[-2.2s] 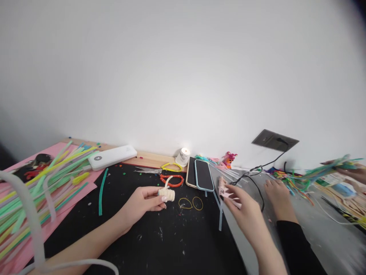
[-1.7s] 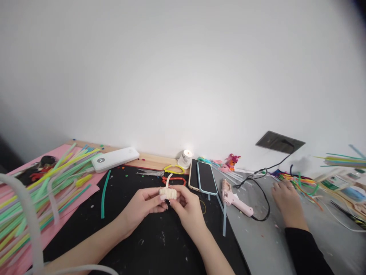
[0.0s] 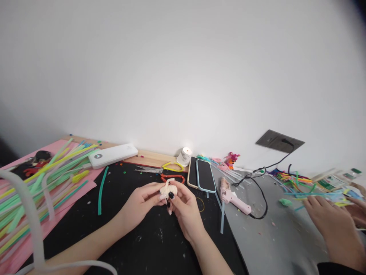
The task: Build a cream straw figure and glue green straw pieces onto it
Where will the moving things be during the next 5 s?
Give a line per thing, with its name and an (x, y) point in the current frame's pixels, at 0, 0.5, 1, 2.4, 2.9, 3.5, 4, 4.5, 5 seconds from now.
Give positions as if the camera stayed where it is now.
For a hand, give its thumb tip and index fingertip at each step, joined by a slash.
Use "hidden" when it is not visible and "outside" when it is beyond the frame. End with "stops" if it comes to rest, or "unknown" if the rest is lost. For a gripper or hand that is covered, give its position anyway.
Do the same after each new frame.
cream straw figure: (168, 191) (168, 191) (167, 191) (161, 194) (162, 194) (165, 193) (166, 192) stops
left hand: (166, 195)/(174, 187) (165, 196)/(174, 190) (165, 195)/(169, 188) (159, 197)/(167, 191) (160, 198)/(168, 192) (166, 196)/(168, 189) stops
right hand: (171, 193)/(170, 183) (171, 192)/(170, 182) (168, 197)/(170, 186) (175, 201)/(173, 206) (171, 203)/(171, 210) (172, 203)/(168, 207) (172, 201)/(169, 206) (170, 200)/(169, 205) (173, 195)/(179, 205)

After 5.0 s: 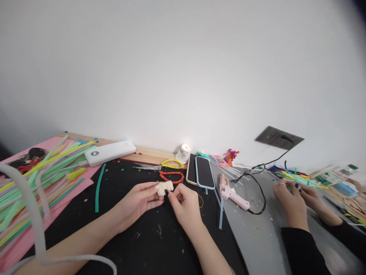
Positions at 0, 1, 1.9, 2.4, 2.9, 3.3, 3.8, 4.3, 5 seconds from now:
left hand: (162, 187)/(166, 184) (162, 189)/(165, 188) (165, 188)/(169, 184) (165, 189)/(165, 184) (163, 193)/(167, 185) (163, 194)/(167, 192) (166, 190)/(165, 191) (163, 193)/(165, 186) (164, 195)/(167, 190)
right hand: (171, 192)/(177, 201) (169, 193)/(164, 184) (166, 196)/(163, 186) (163, 195)/(167, 190) (169, 191)/(170, 184) (168, 188)/(168, 189) (171, 190)/(165, 187) (177, 182)/(165, 182) (172, 185)/(164, 182)

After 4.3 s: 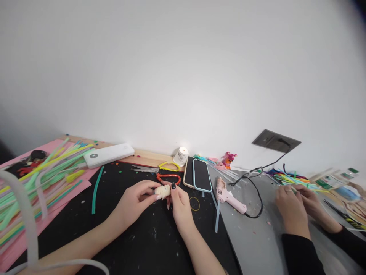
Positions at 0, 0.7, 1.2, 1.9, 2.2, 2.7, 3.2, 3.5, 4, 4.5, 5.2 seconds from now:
left hand: (158, 195)/(161, 189) (159, 197)/(162, 192) (159, 197)/(162, 194) (160, 197)/(163, 193) (161, 199)/(164, 196) (160, 197)/(163, 192) (161, 198)/(163, 193) (160, 198)/(163, 193) (160, 199)/(164, 195) (160, 201)/(163, 194) (158, 202)/(164, 196)
right hand: (173, 184)/(161, 184) (167, 187)/(160, 185) (166, 187)/(159, 187) (166, 188)/(159, 188) (166, 188)/(159, 188) (167, 188)/(160, 188) (167, 189)/(160, 189) (167, 190)/(160, 190) (166, 191)/(159, 191) (167, 191)/(161, 190) (170, 190)/(161, 192)

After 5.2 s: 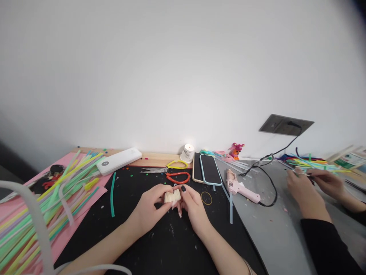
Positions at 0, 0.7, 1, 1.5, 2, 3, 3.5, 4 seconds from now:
cream straw figure: (172, 196) (171, 192) (171, 192) (174, 194) (164, 184) (162, 184) (168, 190) (170, 192)
left hand: (171, 201)/(176, 195) (172, 196)/(172, 189) (170, 196)/(172, 190) (170, 198)/(173, 187) (162, 182)/(165, 176) (163, 182)/(165, 175) (172, 194)/(170, 188) (172, 195)/(167, 183)
right hand: (181, 188)/(172, 191) (177, 192)/(173, 188) (176, 192)/(173, 187) (181, 186)/(176, 197) (188, 181)/(180, 189) (187, 182)/(180, 189) (175, 198)/(171, 189) (179, 192)/(176, 184)

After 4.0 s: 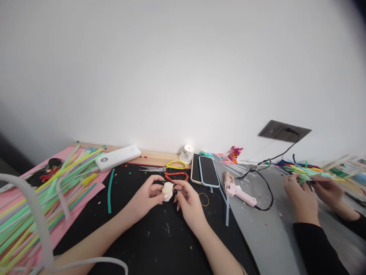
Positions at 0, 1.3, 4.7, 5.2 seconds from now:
cream straw figure: (168, 191) (156, 183) (98, 166) (101, 164)
light green straw: hidden hidden (93, 176) (186, 217)
bunch of pastel straws: (49, 197) (49, 197) (36, 199) (55, 188)
left hand: (170, 194)/(165, 182) (163, 181)/(159, 176) (113, 159)/(90, 153) (115, 160)/(98, 153)
right hand: (177, 191)/(174, 183) (181, 187)/(180, 202) (132, 162)/(126, 170) (206, 155)/(203, 159)

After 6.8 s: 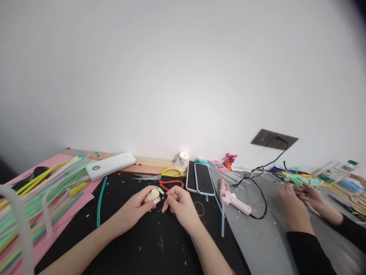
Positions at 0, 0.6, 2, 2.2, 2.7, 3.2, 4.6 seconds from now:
cream straw figure: (153, 196) (154, 197) (158, 190) stops
light green straw: (189, 235) (184, 234) (194, 194) (191, 191) (190, 189) (187, 185) (187, 189)
left hand: (158, 198)/(162, 193) (155, 195)/(158, 191) (157, 197)/(159, 198) (157, 199)/(158, 197) (156, 198)/(153, 204) (159, 210)/(149, 219) (153, 205)/(158, 202)
right hand: (165, 195)/(167, 198) (164, 194)/(167, 196) (166, 192)/(166, 201) (166, 194)/(164, 203) (163, 202)/(161, 210) (167, 192)/(168, 213) (167, 193)/(168, 208)

